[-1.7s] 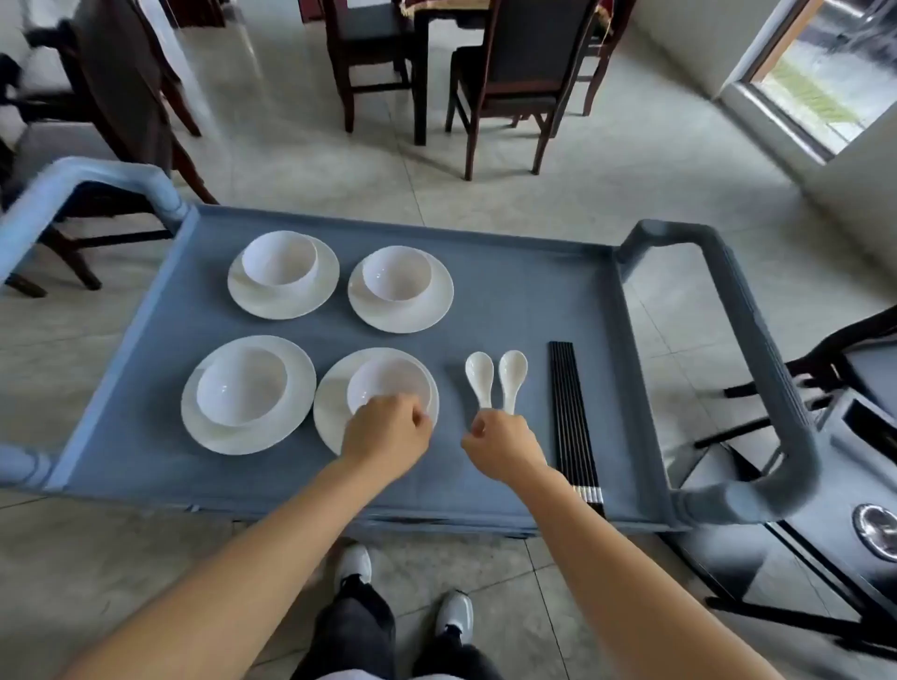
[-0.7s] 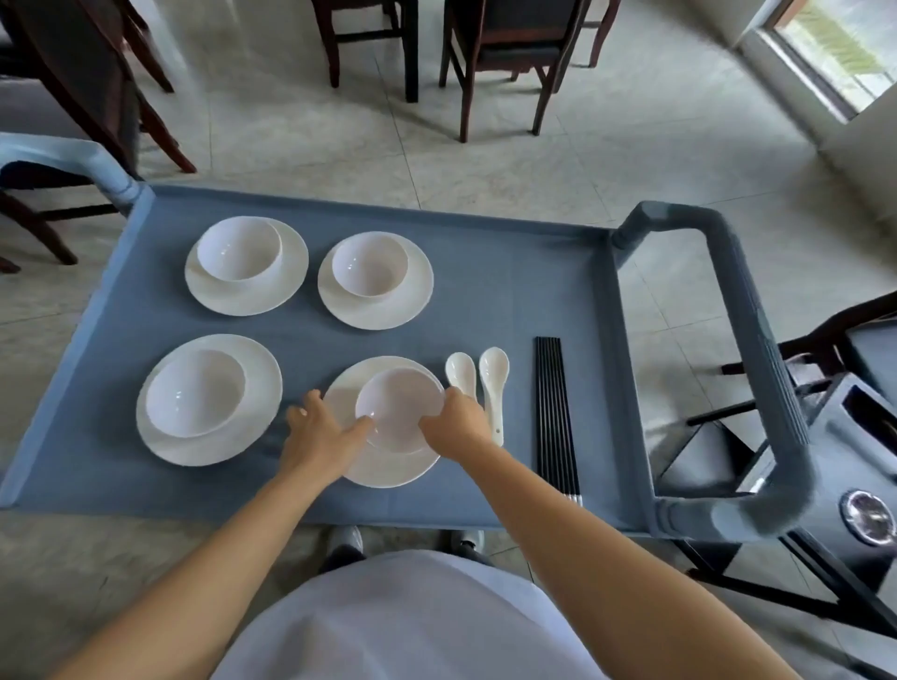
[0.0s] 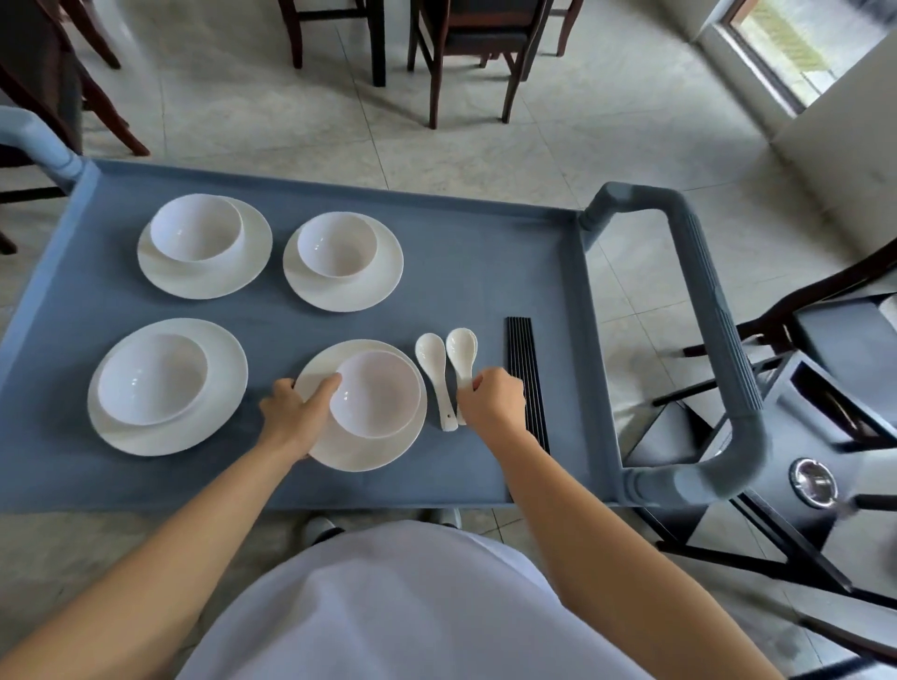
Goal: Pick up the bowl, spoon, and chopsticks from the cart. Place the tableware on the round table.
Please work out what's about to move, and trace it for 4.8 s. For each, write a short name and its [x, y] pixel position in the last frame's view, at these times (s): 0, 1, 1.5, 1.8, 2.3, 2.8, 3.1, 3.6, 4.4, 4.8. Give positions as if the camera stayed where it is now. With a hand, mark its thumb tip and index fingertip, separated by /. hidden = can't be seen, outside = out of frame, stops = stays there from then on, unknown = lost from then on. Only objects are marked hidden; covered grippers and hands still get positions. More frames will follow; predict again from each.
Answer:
white bowl on a plate: [364, 402] [367, 402] [365, 402] [365, 402] [360, 404] [338, 420] [228, 612] outside hidden hidden
white ceramic spoon: [462, 365] [513, 371] [498, 366] [522, 347] [431, 351] [366, 335] [200, 483] outside hidden hidden
pair of black chopsticks: hidden hidden [512, 408] [499, 394] [433, 397] [391, 359] [251, 494] outside hidden hidden
left hand: [341, 375]/[306, 387] [350, 378]/[303, 381] [348, 379]/[305, 382] [351, 381]/[305, 383] [345, 405]/[309, 389] [310, 438]/[262, 418] [200, 677]/[110, 678] outside unknown
right hand: [477, 394]/[476, 402] [524, 410]/[524, 414] [512, 403]/[512, 412] [483, 378]/[471, 383] [384, 392]/[419, 401] [371, 392]/[391, 389] [256, 547]/[263, 528] outside unknown

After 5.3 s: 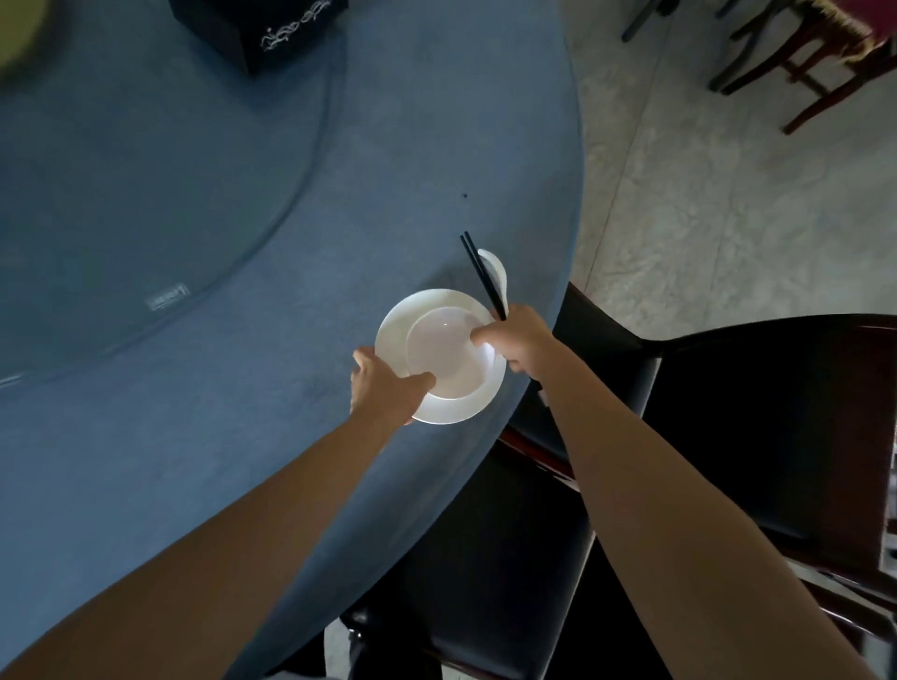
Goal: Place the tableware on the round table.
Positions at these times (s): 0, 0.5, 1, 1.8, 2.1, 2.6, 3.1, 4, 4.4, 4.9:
white ceramic spoon: [496, 278] [497, 281] [476, 351] [477, 355] [464, 347] stops
pair of black chopsticks: [503, 314] [499, 318] [475, 413] [435, 429] [425, 431] [424, 437] [440, 411] [499, 316] [511, 305] [508, 287]
left hand: [428, 375]/[385, 356] [429, 376]/[375, 361] [473, 364]/[484, 376] [422, 389]/[442, 391] [415, 388]/[432, 394] [417, 394]/[435, 399] [432, 368]/[453, 377] [453, 262]/[459, 267] [437, 228]/[447, 234] [425, 223]/[429, 223]
right hand: [477, 340]/[486, 336] [461, 341]/[490, 322] [451, 386]/[473, 421] [493, 330]/[505, 343] [480, 331]/[494, 333] [466, 326]/[480, 323] [506, 319]/[505, 337] [559, 366]/[536, 377] [566, 357]/[543, 364] [575, 335]/[565, 332]

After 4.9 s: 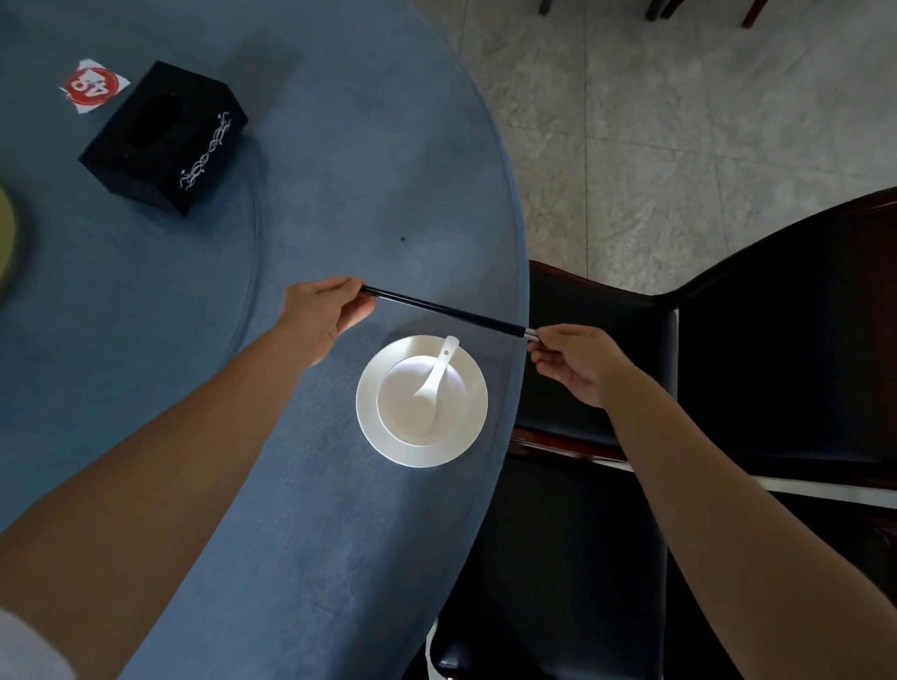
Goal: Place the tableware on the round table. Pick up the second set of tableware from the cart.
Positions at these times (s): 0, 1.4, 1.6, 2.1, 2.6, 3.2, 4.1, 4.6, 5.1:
pair of black chopsticks: [457, 314] [437, 364] [436, 366] [437, 371] [437, 371] hidden hidden hidden hidden
left hand: [360, 285]/[362, 284] [351, 331]/[353, 334] [352, 329]/[352, 332] [322, 383]/[325, 392] [562, 651]/[557, 646] outside outside outside outside
right hand: [540, 335]/[530, 335] [513, 393]/[515, 386] [511, 394]/[517, 384] [557, 410]/[557, 417] [724, 659]/[708, 645] outside unknown

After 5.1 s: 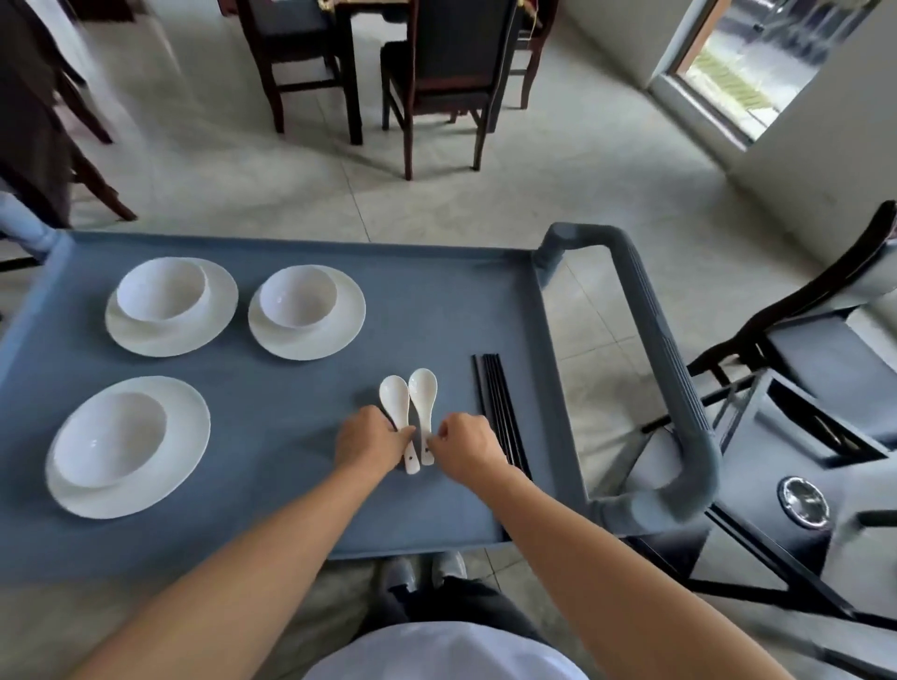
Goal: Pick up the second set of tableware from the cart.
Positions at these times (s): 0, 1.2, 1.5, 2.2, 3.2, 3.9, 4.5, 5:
white bowl on a plate: [304, 308] [307, 308] [306, 310] [306, 315] [377, 371] outside outside hidden
white ceramic spoon: [423, 407] [481, 357] [486, 395] [474, 405] [497, 371] outside outside hidden
pair of black chopsticks: hidden hidden [491, 447] [488, 445] [487, 430] outside outside hidden
left hand: [410, 428]/[395, 445] [298, 313]/[251, 337] [297, 325]/[279, 327] [304, 356]/[297, 338] [350, 402]/[360, 379] outside outside unknown
right hand: [437, 440]/[447, 454] [478, 359]/[485, 382] [483, 422]/[495, 419] [488, 425]/[495, 425] [470, 394]/[480, 398] outside outside unknown

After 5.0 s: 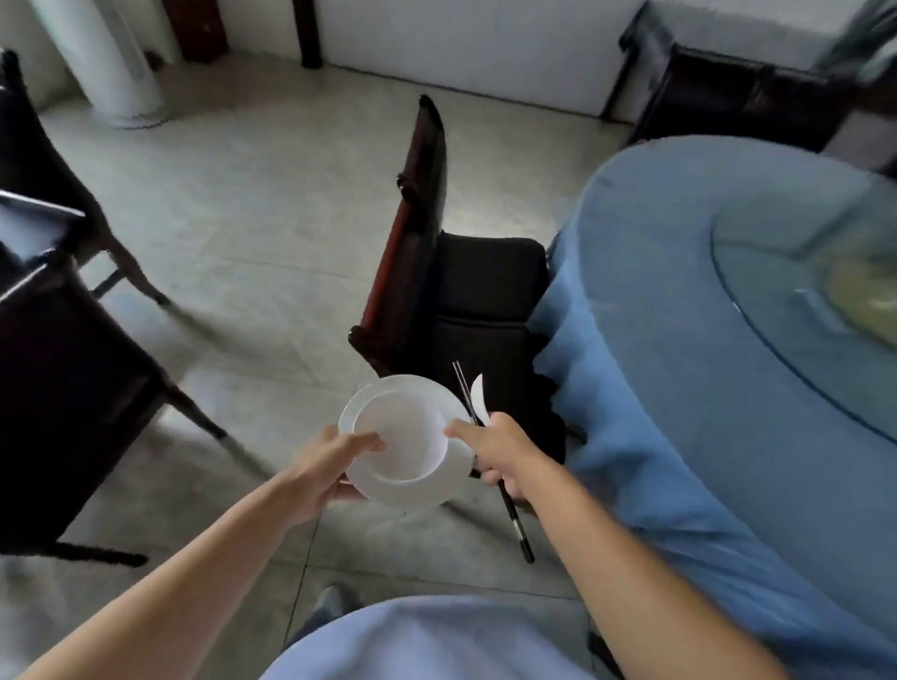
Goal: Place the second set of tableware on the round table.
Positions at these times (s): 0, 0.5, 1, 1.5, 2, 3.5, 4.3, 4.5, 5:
white bowl on a plate: [406, 439] [549, 384] [661, 291] [640, 266] stops
white ceramic spoon: [479, 401] [623, 393] [719, 302] [676, 283] [672, 282] [653, 245] [644, 253] stops
pair of black chopsticks: [493, 463] [606, 446] [701, 337] [652, 306] [648, 304] [660, 275] [672, 301] [676, 307] [663, 298]
left hand: [382, 444]/[378, 427] [532, 373]/[532, 373] [639, 279]/[630, 277] [629, 253]/[625, 249] [631, 259]/[624, 252] [654, 260]/[648, 265] [639, 249]/[631, 249] [639, 250]/[631, 244] [653, 221]/[640, 219]
right hand: [441, 428]/[468, 422] [580, 391]/[592, 414] [684, 302]/[685, 317] [648, 278]/[648, 293] [647, 276]/[644, 293] [651, 258]/[648, 264] [664, 287]/[664, 292] [666, 295]/[667, 298] [666, 291]/[658, 287]

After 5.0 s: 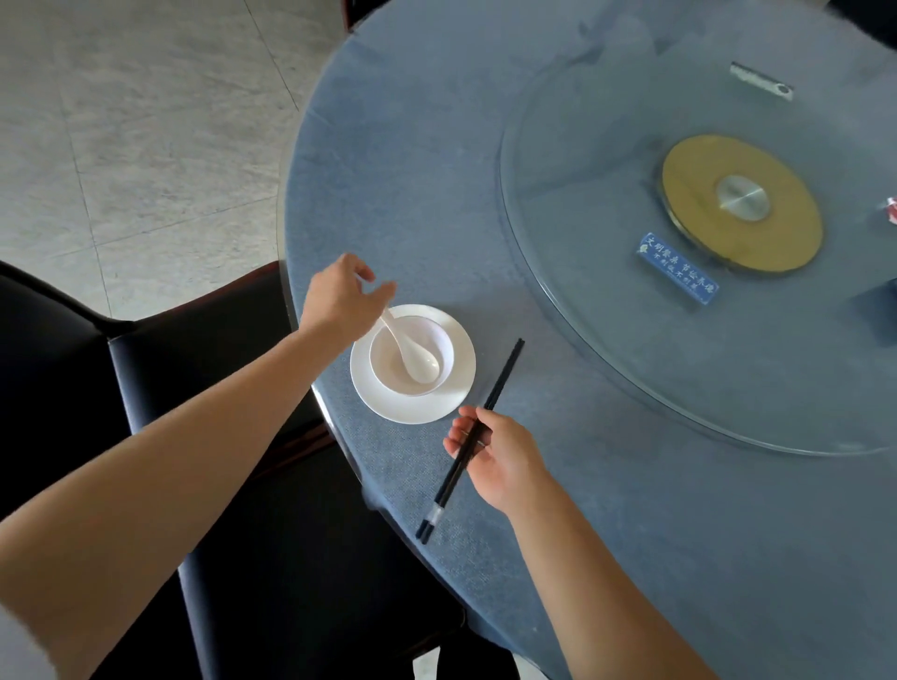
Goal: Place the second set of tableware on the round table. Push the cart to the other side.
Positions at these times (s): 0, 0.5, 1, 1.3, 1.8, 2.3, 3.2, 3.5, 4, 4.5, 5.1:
pair of black chopsticks: [472, 439] [481, 407] [449, 406] [433, 395] [433, 393] [425, 395] hidden hidden hidden hidden hidden
left hand: [396, 286]/[373, 285] [406, 424]/[417, 453] [364, 433]/[378, 448] [352, 424]/[364, 435] [352, 418]/[359, 425] [311, 410]/[294, 407] outside outside unknown
right hand: [472, 413]/[456, 415] [498, 387]/[481, 381] [498, 380]/[499, 382] [485, 369]/[484, 365] [486, 366]/[489, 367] [499, 421]/[502, 427] outside outside unknown

